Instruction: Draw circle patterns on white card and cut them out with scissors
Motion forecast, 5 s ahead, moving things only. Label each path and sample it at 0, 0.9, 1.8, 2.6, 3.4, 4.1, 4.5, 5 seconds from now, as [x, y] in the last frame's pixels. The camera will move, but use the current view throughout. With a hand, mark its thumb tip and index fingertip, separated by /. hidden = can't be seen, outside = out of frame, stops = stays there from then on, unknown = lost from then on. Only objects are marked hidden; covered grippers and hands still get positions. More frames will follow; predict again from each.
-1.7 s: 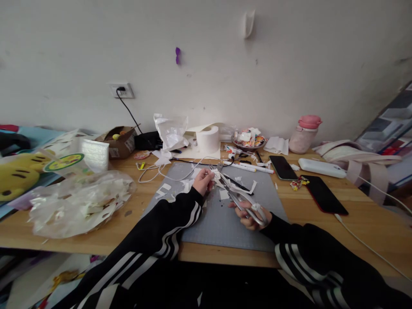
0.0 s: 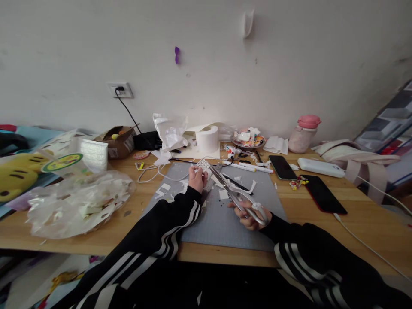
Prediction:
right hand: [239, 203]/[230, 208] [238, 206]/[230, 208] [238, 206]/[230, 208] [238, 208]/[230, 207] [238, 214]/[229, 208] stops

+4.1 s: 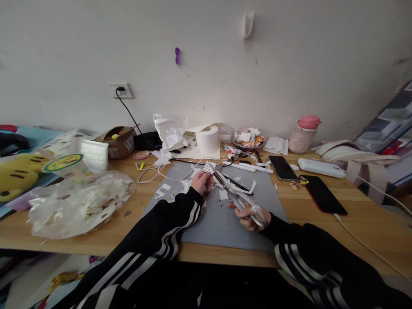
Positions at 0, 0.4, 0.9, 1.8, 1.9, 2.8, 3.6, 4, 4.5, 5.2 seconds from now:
right hand: [238, 216]/[233, 209] [238, 216]/[233, 209] [240, 216]/[234, 210] [237, 215]/[231, 208] [237, 215]/[233, 209] [237, 211]/[231, 208] [235, 219]/[230, 209] [235, 219]/[230, 209] [236, 208]/[231, 209] [235, 216]/[230, 209]

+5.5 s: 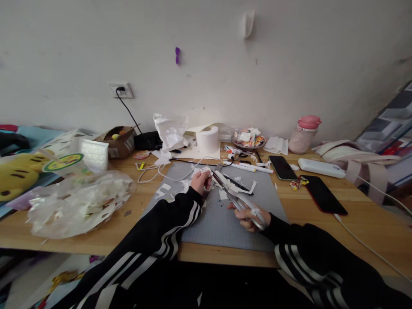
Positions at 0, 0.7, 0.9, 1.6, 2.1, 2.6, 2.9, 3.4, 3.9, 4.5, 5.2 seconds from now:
right hand: [234, 216]/[230, 208] [235, 216]/[231, 211] [235, 215]/[230, 210] [234, 214]/[231, 209] [236, 207]/[233, 211] [235, 218]/[230, 210] [234, 217]/[230, 209] [237, 217]/[231, 209] stops

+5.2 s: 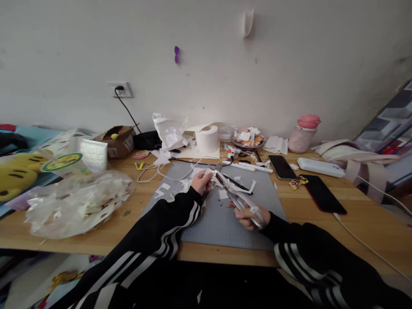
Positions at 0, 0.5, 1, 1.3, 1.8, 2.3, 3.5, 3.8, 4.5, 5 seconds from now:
right hand: [236, 219]/[229, 208] [239, 200]/[231, 208] [241, 200]/[231, 207] [238, 200]/[231, 206] [237, 201]/[231, 207] [237, 202]/[230, 207] [238, 206]/[230, 209] [237, 215]/[229, 208] stops

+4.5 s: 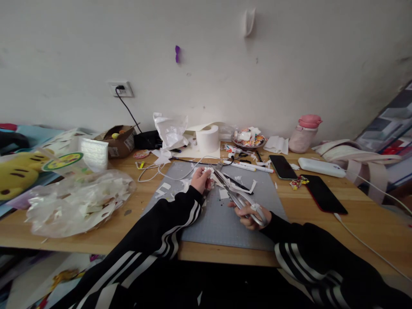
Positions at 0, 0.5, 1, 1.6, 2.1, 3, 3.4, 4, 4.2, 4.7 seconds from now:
right hand: [238, 215]/[230, 208] [238, 214]/[230, 207] [238, 214]/[230, 207] [237, 202]/[231, 207] [238, 198]/[233, 206] [242, 198]/[232, 207] [238, 199]/[231, 207] [236, 204]/[231, 207] stops

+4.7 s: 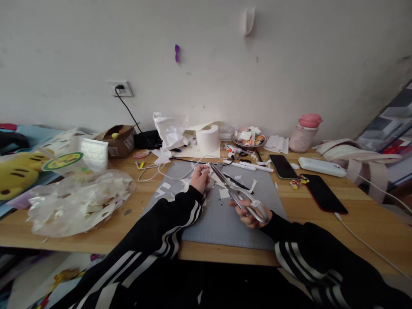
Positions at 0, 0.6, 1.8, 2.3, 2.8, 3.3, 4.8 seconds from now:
right hand: [237, 203]/[231, 206] [237, 205]/[231, 206] [238, 207]/[230, 207] [238, 213]/[230, 208] stops

